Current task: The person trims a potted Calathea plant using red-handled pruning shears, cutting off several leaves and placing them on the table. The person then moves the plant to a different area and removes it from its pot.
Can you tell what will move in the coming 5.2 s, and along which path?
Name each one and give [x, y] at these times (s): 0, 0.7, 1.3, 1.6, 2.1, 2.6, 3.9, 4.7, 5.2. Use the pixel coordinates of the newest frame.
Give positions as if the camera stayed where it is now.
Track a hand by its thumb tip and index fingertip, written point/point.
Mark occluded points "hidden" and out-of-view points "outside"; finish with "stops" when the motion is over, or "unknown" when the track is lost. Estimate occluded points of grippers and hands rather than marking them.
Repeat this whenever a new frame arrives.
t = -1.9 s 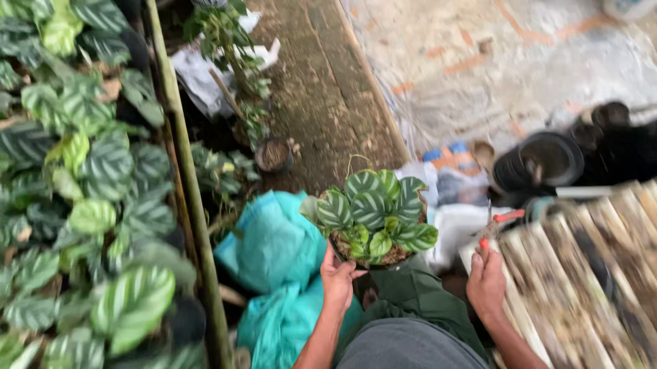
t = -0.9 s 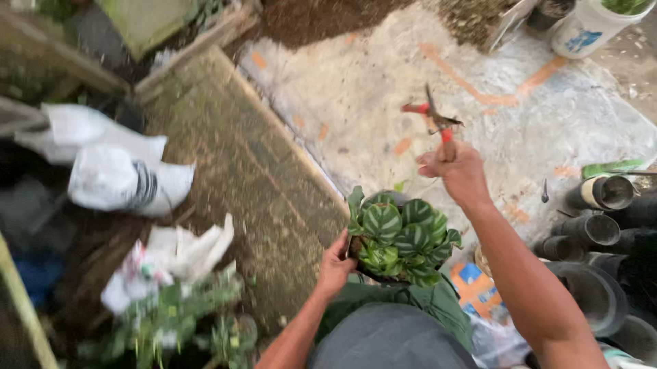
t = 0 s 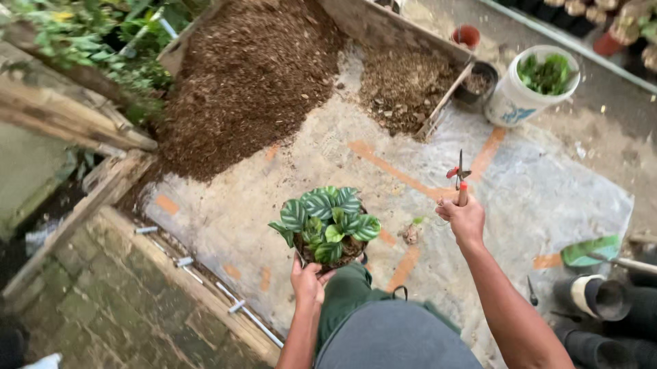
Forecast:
Calathea plant with root ball: [326, 222] [334, 117] [299, 117] [277, 139] [265, 155] [261, 170] [266, 144] [284, 119] [274, 129]
black plastic plant pot: [333, 250] [331, 159] [308, 144] [287, 159] [273, 176] [278, 188] [273, 167] [239, 168] [239, 169]
red-handled pruning shears: [460, 176] outside [371, 125] [360, 127] stops
left hand: [318, 268]/[300, 244] [326, 154]/[314, 144] [297, 142]/[295, 138] [283, 163]/[275, 159] [255, 193]/[257, 185] [263, 202]/[264, 192] [279, 166]/[251, 163] [248, 167]/[228, 162] [283, 149]/[267, 148]
right hand: [443, 207]/[448, 209] [640, 8]/[646, 20] [378, 122]/[380, 122] [335, 141]/[329, 135] [289, 160]/[282, 163] [276, 166]/[274, 161] [274, 163]/[265, 169] [294, 126]/[287, 126] [285, 134]/[285, 126]

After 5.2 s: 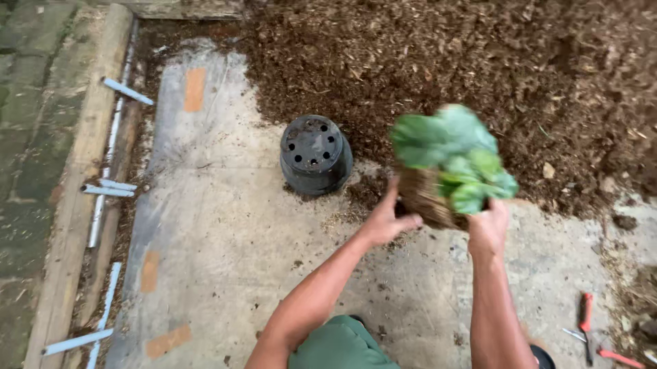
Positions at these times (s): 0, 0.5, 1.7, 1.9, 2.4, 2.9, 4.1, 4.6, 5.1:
Calathea plant with root ball: [452, 169] [420, 170] [427, 170] [427, 170] [427, 170] [427, 170] [444, 175] [474, 167] [479, 183]
black plastic plant pot: [315, 155] [315, 155] [302, 167] [300, 169] [297, 173] [632, 197] [626, 298] stops
left hand: [418, 218]/[393, 176] [403, 200]/[384, 168] [261, 188]/[248, 170] [260, 178]/[277, 172] [254, 184]/[266, 181] [569, 239]/[590, 232] [406, 179]/[385, 165] [424, 177]/[427, 165] [441, 196]/[429, 172]
right hand: [456, 195]/[470, 180] [437, 206]/[457, 194] [330, 193]/[359, 150] [304, 172]/[334, 128] [318, 168]/[336, 139] [620, 356]/[618, 347] [426, 218]/[446, 196] [466, 193]/[476, 175] [468, 194]/[476, 187]

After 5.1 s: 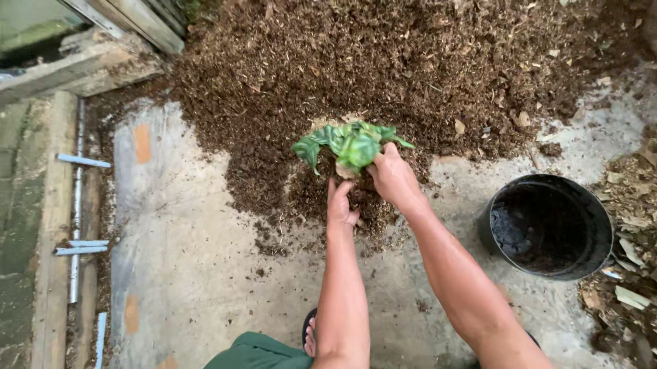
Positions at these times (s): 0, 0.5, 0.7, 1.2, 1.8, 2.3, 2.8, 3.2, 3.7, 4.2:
Calathea plant with root ball: [351, 154] [353, 159] [345, 165] [349, 160] [355, 164] [370, 173] [369, 169] [376, 167] [380, 163] [366, 161]
left hand: [352, 177]/[344, 158] [348, 177]/[336, 179] [339, 177]/[340, 166] [360, 190]/[347, 169] [333, 185]/[335, 179] [339, 183]/[352, 182] [345, 179]/[342, 179] [347, 184]/[353, 179] [354, 184]/[349, 168] [348, 183]/[336, 168]
right hand: [370, 168]/[377, 159] [374, 170]/[376, 162] [372, 180]/[370, 173] [374, 190]/[374, 181] [372, 182]/[384, 152] [378, 188]/[379, 162] [376, 177]/[372, 169] [365, 180]/[370, 162] [385, 179]/[384, 174] [384, 183]/[380, 161]

